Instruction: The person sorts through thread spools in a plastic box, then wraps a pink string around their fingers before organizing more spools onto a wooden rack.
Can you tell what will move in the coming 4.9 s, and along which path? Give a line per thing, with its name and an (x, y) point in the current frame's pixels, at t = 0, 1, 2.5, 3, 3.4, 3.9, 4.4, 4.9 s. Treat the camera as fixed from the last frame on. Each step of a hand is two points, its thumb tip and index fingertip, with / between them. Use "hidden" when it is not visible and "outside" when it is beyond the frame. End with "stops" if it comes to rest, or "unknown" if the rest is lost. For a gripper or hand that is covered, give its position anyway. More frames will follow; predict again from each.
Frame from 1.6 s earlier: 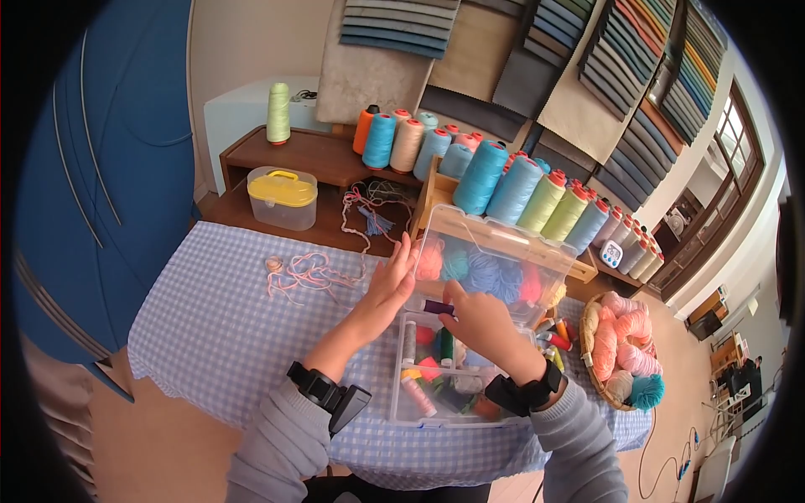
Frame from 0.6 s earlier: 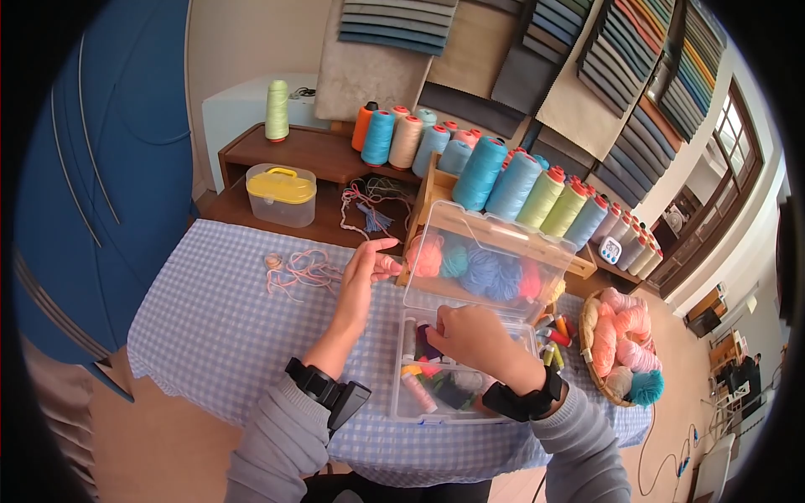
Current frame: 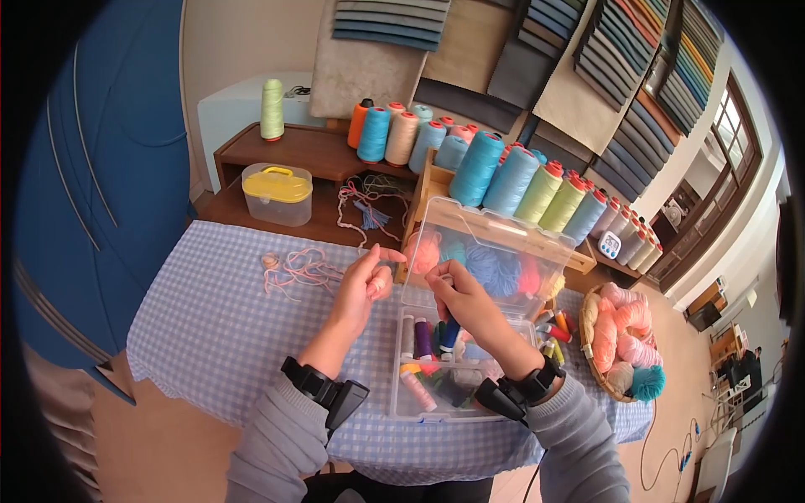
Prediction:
blue thread spool: (450, 332) (437, 356) (437, 336) stops
pink yarn string: (381, 278) (379, 274) (387, 279) (383, 279) (373, 279) (415, 301) (443, 303) (449, 309)
left hand: (374, 246)/(402, 260) (369, 247)/(389, 255) (375, 261)/(395, 263) (376, 262)/(394, 264) (374, 254)/(395, 256) (407, 265)/(439, 267) (435, 293)/(452, 278) (446, 311)/(459, 292)
right hand: (428, 281)/(432, 284) (441, 313)/(434, 293) (445, 357)/(442, 323) (435, 355)/(448, 324) (439, 344)/(457, 322) (436, 318)/(440, 306) (465, 310)/(468, 300) (461, 312)/(470, 307)

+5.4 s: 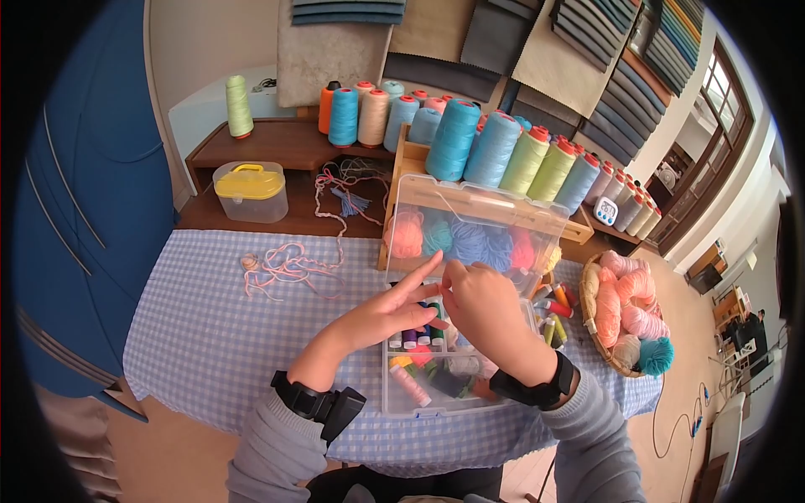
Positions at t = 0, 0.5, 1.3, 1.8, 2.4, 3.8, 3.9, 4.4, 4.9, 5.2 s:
pink yarn string: (438, 289) (434, 290) (438, 281) (429, 284) (425, 301) (463, 327) (466, 322) (469, 286) (471, 279) (465, 284)
left hand: (436, 314)/(441, 257) (429, 293)/(441, 263) (431, 288)/(446, 270) (421, 285)/(432, 261) (417, 285)/(428, 255) (447, 340)/(460, 281) (441, 338)/(456, 281) (446, 338)/(458, 270) (449, 322)/(458, 264) (420, 290)/(452, 255)
right hand: (455, 289)/(459, 282) (448, 293)/(455, 286) (443, 280)/(455, 275) (439, 284)/(450, 278) (440, 301)/(443, 292) (464, 339)/(468, 321) (468, 338)/(472, 316) (475, 304)/(487, 295) (472, 294)/(482, 290) (474, 296)/(480, 290)

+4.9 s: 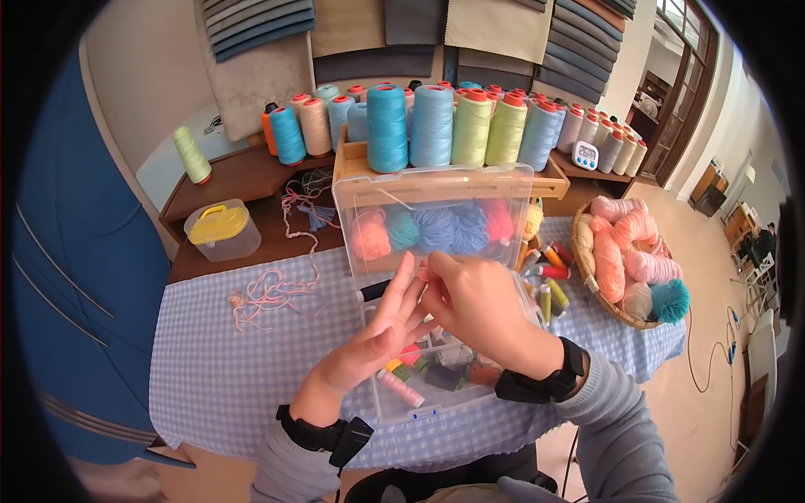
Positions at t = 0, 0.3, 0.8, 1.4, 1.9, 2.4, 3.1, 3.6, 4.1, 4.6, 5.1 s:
dark navy thread spool: (375, 290) (375, 290) (375, 290) (375, 290) (375, 290) (375, 290) (375, 290) (382, 289) (380, 293) (430, 297) (508, 269)
pink yarn string: (424, 273) (420, 280) (416, 296) (418, 275) (561, 274) (522, 301) (557, 267) (529, 271) (540, 266) (551, 261) (551, 261)
left hand: (388, 333)/(412, 259) (354, 305)/(403, 252) (365, 281)/(400, 259) (326, 270)/(344, 260) (329, 268)/(339, 262) (328, 268)/(346, 267) (316, 265)/(337, 267) (369, 291)/(349, 283) (377, 309)/(367, 293) (415, 315)/(408, 294) (466, 304)/(461, 282)
right hand: (433, 287)/(444, 280) (435, 289)/(441, 281) (439, 281)/(447, 284) (552, 234)/(556, 241) (639, 215)/(638, 221) (543, 293)/(542, 277) (590, 228)/(594, 205) (540, 266)/(536, 254) (530, 274)/(527, 261) (468, 319)/(449, 298) (513, 273)/(500, 275)

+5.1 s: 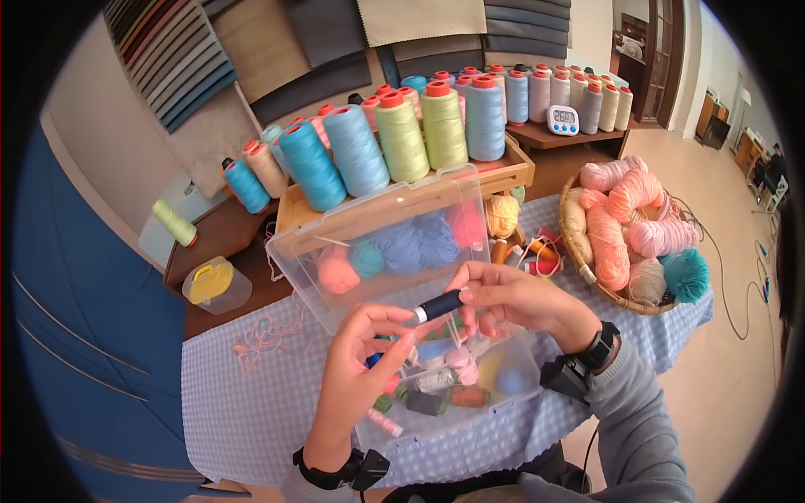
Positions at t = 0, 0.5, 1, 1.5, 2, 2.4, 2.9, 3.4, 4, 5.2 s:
dark navy thread spool: (439, 306) (445, 322) (449, 339) (448, 332) (449, 334) (448, 317) (419, 288) (424, 332) (399, 324) (368, 403)
olive green thread spool: hidden (533, 302) (533, 302) (533, 302) (533, 302) (533, 302) (533, 302) (533, 314) (452, 326) (393, 324)
left hand: (411, 343)/(403, 320) (417, 366)/(425, 340) (425, 390)/(441, 357) (429, 400)/(447, 368) (433, 404)/(450, 367) (428, 403)/(436, 338) (417, 418)/(397, 307) (446, 442)/(434, 366) (441, 433)/(418, 351) (393, 397)/(392, 389)
right hand: (464, 298)/(454, 299) (467, 314)/(463, 314) (468, 333)/(465, 331) (467, 327)/(464, 323) (468, 328)/(465, 324) (476, 314)/(462, 310) (538, 217)/(522, 227) (532, 305)/(540, 291) (488, 315)/(476, 306) (518, 244)/(507, 239)

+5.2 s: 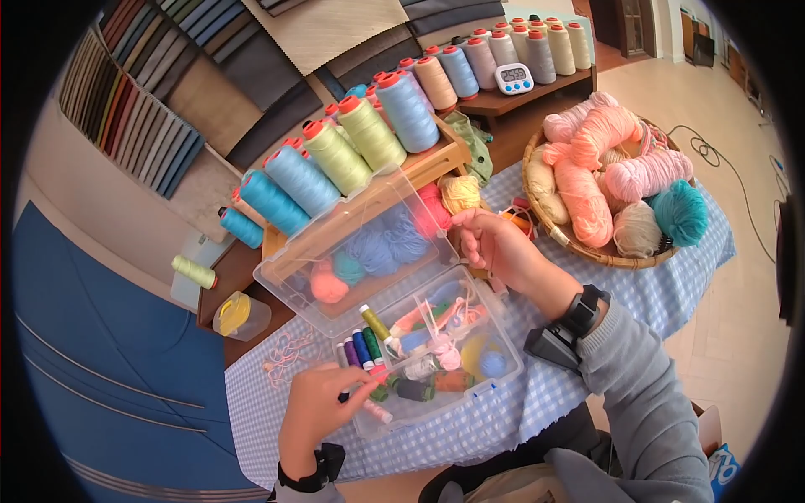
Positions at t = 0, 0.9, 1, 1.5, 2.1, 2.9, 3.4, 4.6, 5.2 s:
dark navy thread spool: (345, 395) (367, 323) (370, 315) (374, 297) (339, 271) (355, 275) (383, 288) (392, 318) (402, 321)
olive green thread spool: (375, 323) (375, 323) (375, 323) (375, 323) (375, 323) (389, 335) (390, 347) hidden hidden
pale pink thread spool: (376, 410) (376, 329) (388, 327) (415, 324) stops
left hand: (369, 388)/(367, 381) (377, 322)/(367, 327) (386, 318)/(376, 322) (368, 316)/(365, 297) (359, 343)/(373, 306) (369, 347)/(367, 330) (371, 339)/(390, 318) (405, 360)/(409, 323) (413, 357)/(418, 324)
right hand: (468, 225)/(454, 222) (466, 226)/(454, 226) (466, 227)/(454, 226) (463, 230)/(450, 232) (462, 231)/(450, 234) (461, 232)/(449, 234) (461, 231)/(451, 235) (479, 263)/(459, 240) (482, 245)/(473, 225)

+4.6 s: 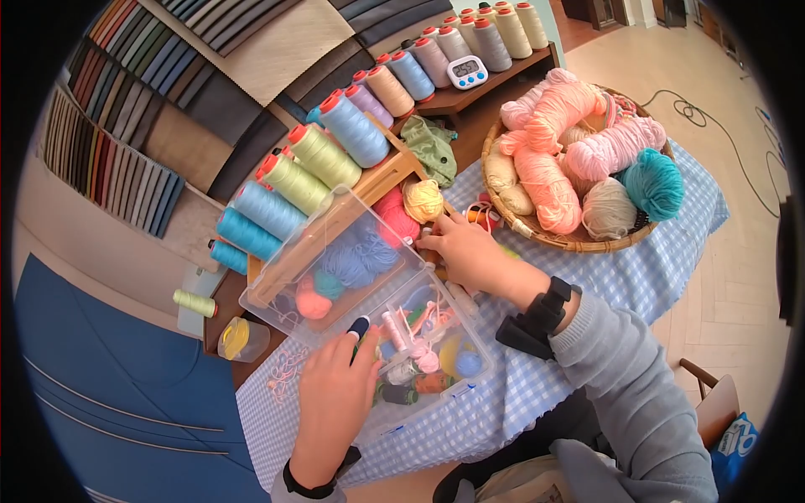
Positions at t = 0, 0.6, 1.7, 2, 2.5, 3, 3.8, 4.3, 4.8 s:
dark navy thread spool: (357, 331) (364, 333) (259, 385) (273, 356) (280, 334) (279, 332) (278, 332) (276, 333) (270, 329)
orange-brown thread spool: (429, 248) (436, 246) (358, 319) (347, 331) (356, 331) (360, 352) stops
gray thread spool: hidden hidden (374, 325) (360, 334) (368, 328) (360, 328) (348, 322) (351, 327) (360, 325)
left hand: (375, 369)/(372, 333) (380, 365)/(379, 334) (236, 354)/(243, 356) (250, 355)/(261, 339) (290, 354)/(288, 329) (301, 357)/(289, 328) (259, 363)/(281, 328) (255, 365)/(275, 329) (252, 365)/(269, 329)
right hand: (447, 265)/(425, 245) (447, 247)/(435, 228) (356, 348)/(383, 331) (345, 354)/(368, 345) (350, 345)/(383, 340) (351, 349)/(367, 330) (352, 337)/(337, 316) (354, 334)/(333, 318) (348, 325)/(357, 308)

